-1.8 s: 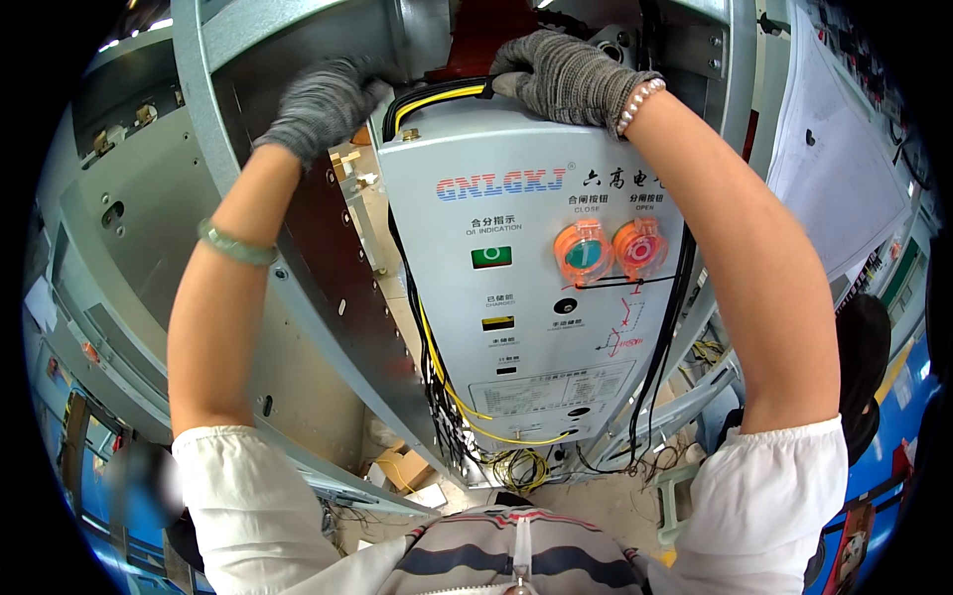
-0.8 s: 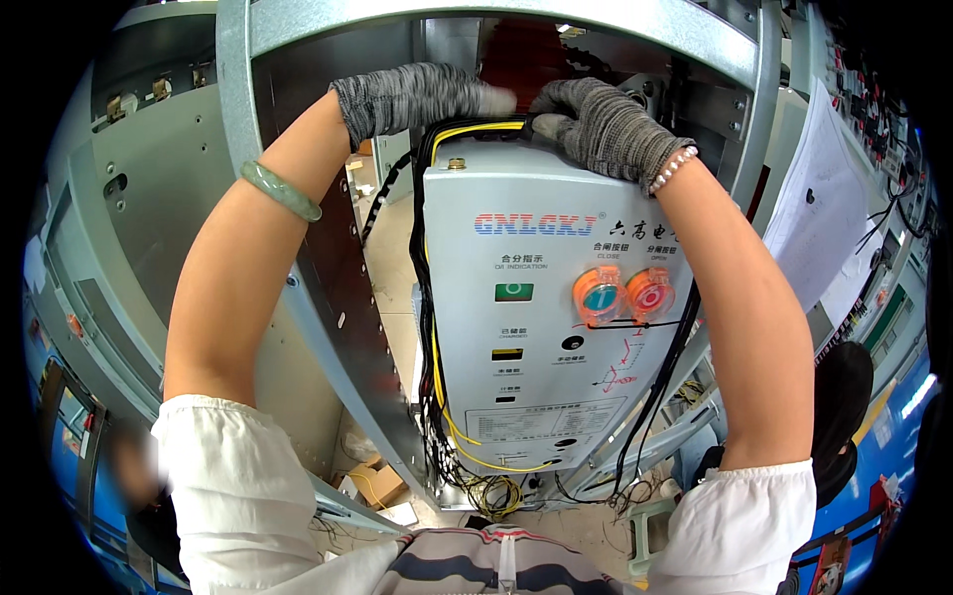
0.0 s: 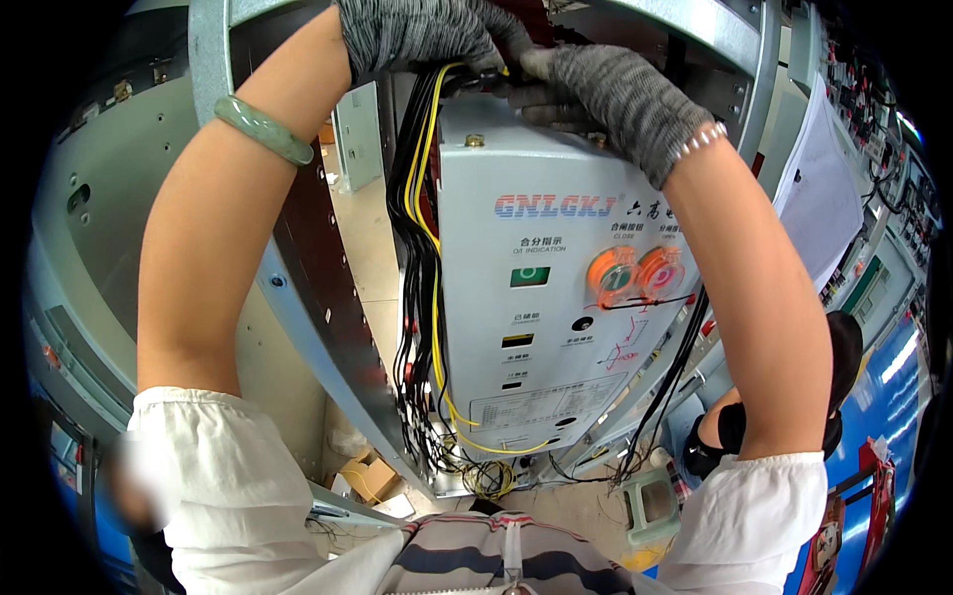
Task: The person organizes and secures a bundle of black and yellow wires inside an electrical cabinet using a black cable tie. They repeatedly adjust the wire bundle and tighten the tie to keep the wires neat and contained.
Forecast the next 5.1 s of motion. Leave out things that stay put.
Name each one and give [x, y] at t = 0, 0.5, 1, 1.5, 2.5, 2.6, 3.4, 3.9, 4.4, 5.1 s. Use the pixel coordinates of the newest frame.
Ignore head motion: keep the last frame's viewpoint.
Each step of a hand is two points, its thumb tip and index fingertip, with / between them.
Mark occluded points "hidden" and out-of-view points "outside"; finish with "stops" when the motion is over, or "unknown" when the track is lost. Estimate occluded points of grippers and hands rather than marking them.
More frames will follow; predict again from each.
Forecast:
black and yellow wire bundle: [417, 238] [423, 248] [409, 243] [414, 228] [415, 236] [416, 235] [411, 234] [415, 248] [415, 261] [398, 237]
black spiral cable wrap: [499, 86] [487, 113] [259, 80] [397, 167] [489, 70] [484, 72] [412, 36] [494, 104] [362, 166] [454, 158]
left hand: [503, 78]/[523, 70] [498, 90]/[521, 87] [526, 92]/[523, 72] [529, 109]/[513, 97] [523, 98]/[505, 93] [520, 99]/[496, 94] [466, 9]/[473, 48] [470, 122]/[425, 96] [373, 40]/[364, 35] [499, 92]/[522, 61]
right hand: [511, 65]/[514, 83] [557, 47]/[553, 56] [393, 12]/outside [544, 109]/[572, 99] [543, 30]/[533, 40] [540, 24]/[523, 31] [545, 105]/[542, 91] [546, 102]/[540, 93] [542, 117]/[543, 102] [512, 49]/[530, 57]

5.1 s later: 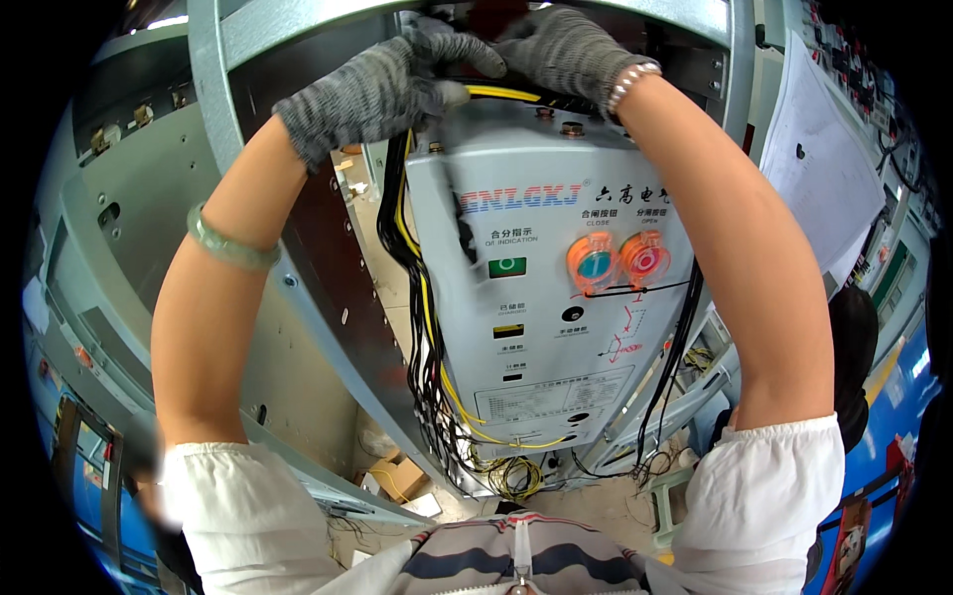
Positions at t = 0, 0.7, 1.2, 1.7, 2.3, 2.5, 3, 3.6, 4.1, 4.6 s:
black and yellow wire bundle: [401, 238] [407, 238] [404, 233] [405, 232] [404, 240] [392, 248] [408, 241] [402, 241] [412, 239] [430, 309]
black spiral cable wrap: [444, 164] [411, 87] [403, 20] [483, 104] [639, 146] [568, 138] [439, 139] outside [544, 27] [378, 13]
left hand: [473, 100]/[494, 68] [482, 92]/[513, 63] [490, 116]/[490, 90] [511, 100]/[503, 88] [494, 111]/[551, 91] [493, 96]/[531, 74] [502, 126]/[496, 114] [523, 105]/[528, 86] [526, 99]/[522, 89] [519, 121]/[539, 94]
right hand: [486, 57]/[510, 61] [592, 106]/[589, 93] [555, 99]/[564, 85] [550, 90]/[560, 95] outside/[623, 9] [456, 16]/outside [558, 119]/[558, 91] [533, 83]/[537, 66] outside/[567, 24] [438, 26]/[450, 8]

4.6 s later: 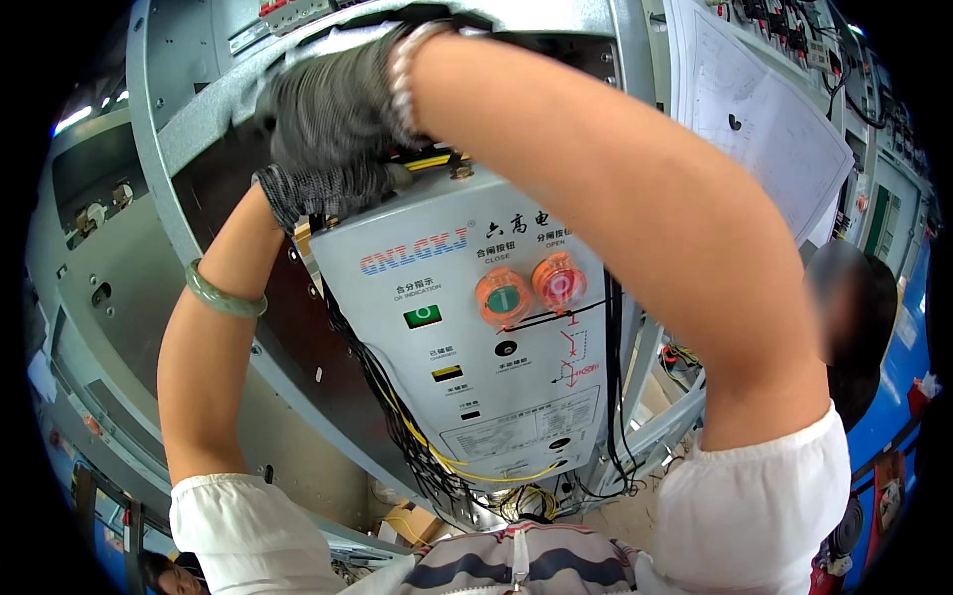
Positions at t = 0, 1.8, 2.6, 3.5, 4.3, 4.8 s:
black and yellow wire bundle: [369, 364] [353, 183] [348, 322] [340, 311] [355, 331] [351, 321]
black spiral cable wrap: [268, 112] hidden [241, 202] [498, 45] [688, 33] [387, 232]
left hand: [417, 175]/[437, 142] [378, 133]/[376, 163] [383, 179]/[375, 189] [380, 172]/[392, 146] [407, 183]/[404, 170] [404, 144]/[409, 140]
right hand: [318, 110]/[331, 87] [396, 184]/[401, 147] [403, 167]/[415, 144] [514, 30]/[491, 73] [278, 130]/[338, 134] [440, 148]/[454, 131]

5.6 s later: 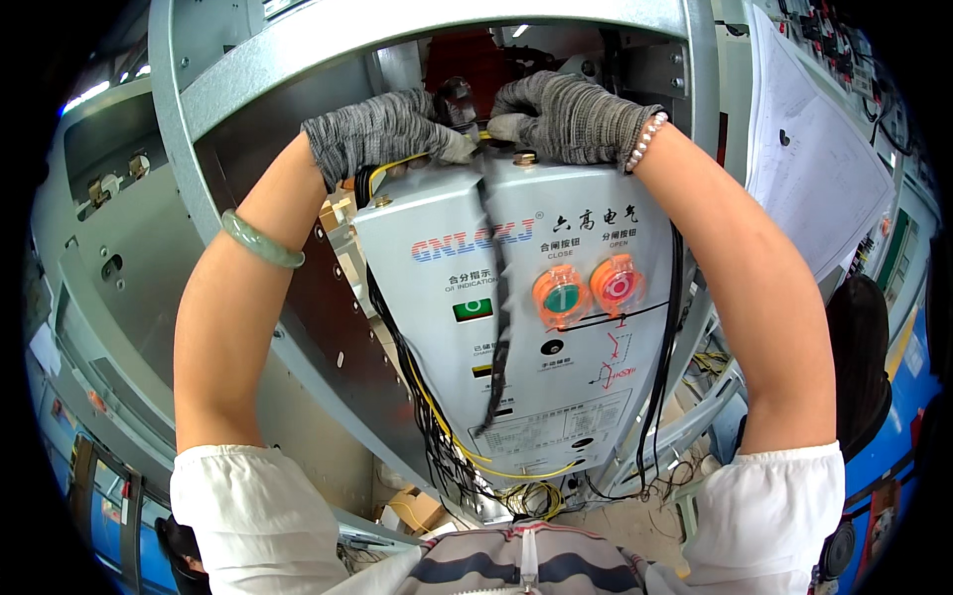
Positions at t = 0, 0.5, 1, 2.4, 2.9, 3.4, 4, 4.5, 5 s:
black and yellow wire bundle: [378, 297] [381, 293] [385, 287] [382, 291] [388, 299] [391, 295] [397, 291] [400, 300] [391, 310]
black spiral cable wrap: [494, 245] [417, 228] [448, 212] [576, 216] [678, 72] [620, 197] [734, 259] [659, 167] [686, 215]
left hand: [475, 147]/[454, 157] [443, 92]/[450, 103] [416, 111]/[422, 129] [469, 159]/[466, 146] [456, 174]/[478, 138] [452, 165]/[487, 139] [451, 155]/[495, 133] [520, 147]/[518, 134] [528, 141]/[529, 124]
right hand: [492, 130]/[504, 123] [482, 148]/[492, 127] [480, 131]/[488, 114] [657, 315]/[675, 262] [774, 65]/[735, 67] [827, 273]/[793, 267] [831, 483]/[804, 444] [623, 172]/[625, 142] [547, 92]/[558, 77]

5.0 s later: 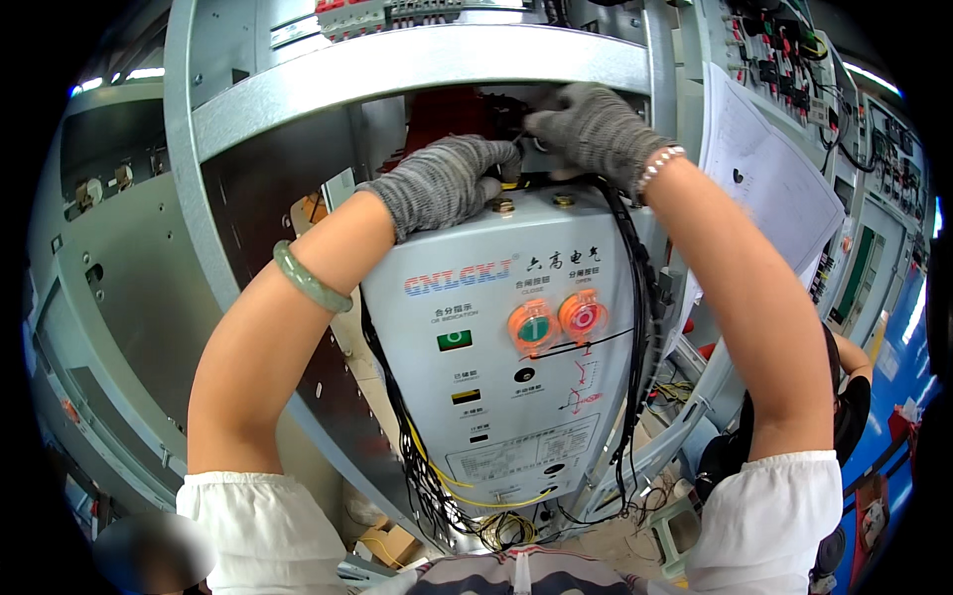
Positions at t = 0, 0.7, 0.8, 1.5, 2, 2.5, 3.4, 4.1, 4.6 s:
black and yellow wire bundle: [374, 342] [361, 326] [364, 334] [379, 346] [369, 335] [368, 318] [374, 348] [369, 345] [364, 331]
black spiral cable wrap: [643, 253] [350, 183] [304, 163] [380, 218] [347, 243] [561, 200] [587, 314] [423, 239] [354, 240]
left hand: [503, 188]/[504, 172] [456, 145]/[466, 152] [446, 150]/[443, 156] [461, 185]/[445, 197] [452, 163]/[457, 173] [469, 198]/[466, 169] [474, 194]/[478, 171] [491, 189]/[478, 187] [449, 144]/[459, 128]
right hand: [522, 144]/[532, 129] [508, 189]/[500, 176] [506, 189]/[499, 175] [487, 187]/[494, 172] [437, 210]/[474, 190] [636, 223]/[633, 208] [525, 223]/[549, 207] [515, 184]/[525, 163] [490, 178]/[504, 158]

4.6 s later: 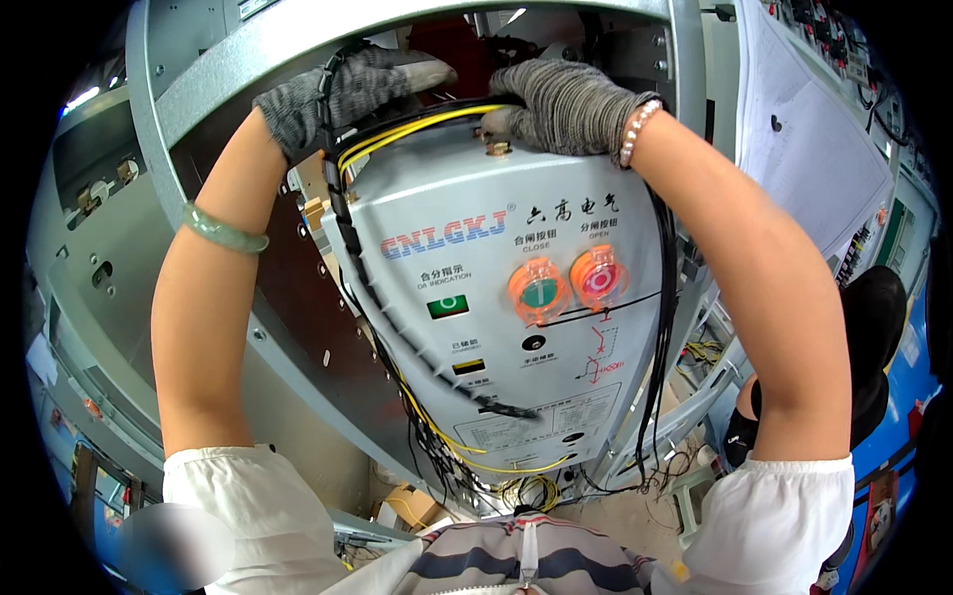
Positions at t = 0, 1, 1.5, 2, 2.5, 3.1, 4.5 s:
black and yellow wire bundle: [357, 297] [353, 303] [342, 269] [308, 291] [341, 283] [343, 318] [443, 369]
black spiral cable wrap: [338, 201] [437, 132] [419, 137] [332, 203] [391, 161] [685, 209] [275, 295]
left hand: [435, 87]/[448, 70] [392, 156]/[388, 125] [369, 126]/[343, 145] [384, 113]/[368, 123] [395, 99]/[376, 111] [413, 104]/[432, 82] [489, 194]/[478, 119]
right hand: [486, 122]/[504, 99] [494, 108]/[500, 78] [504, 106]/[507, 75] [482, 120]/[499, 130] [479, 120]/[519, 101] [675, 46]/[659, 38] [390, 324]/[405, 289]

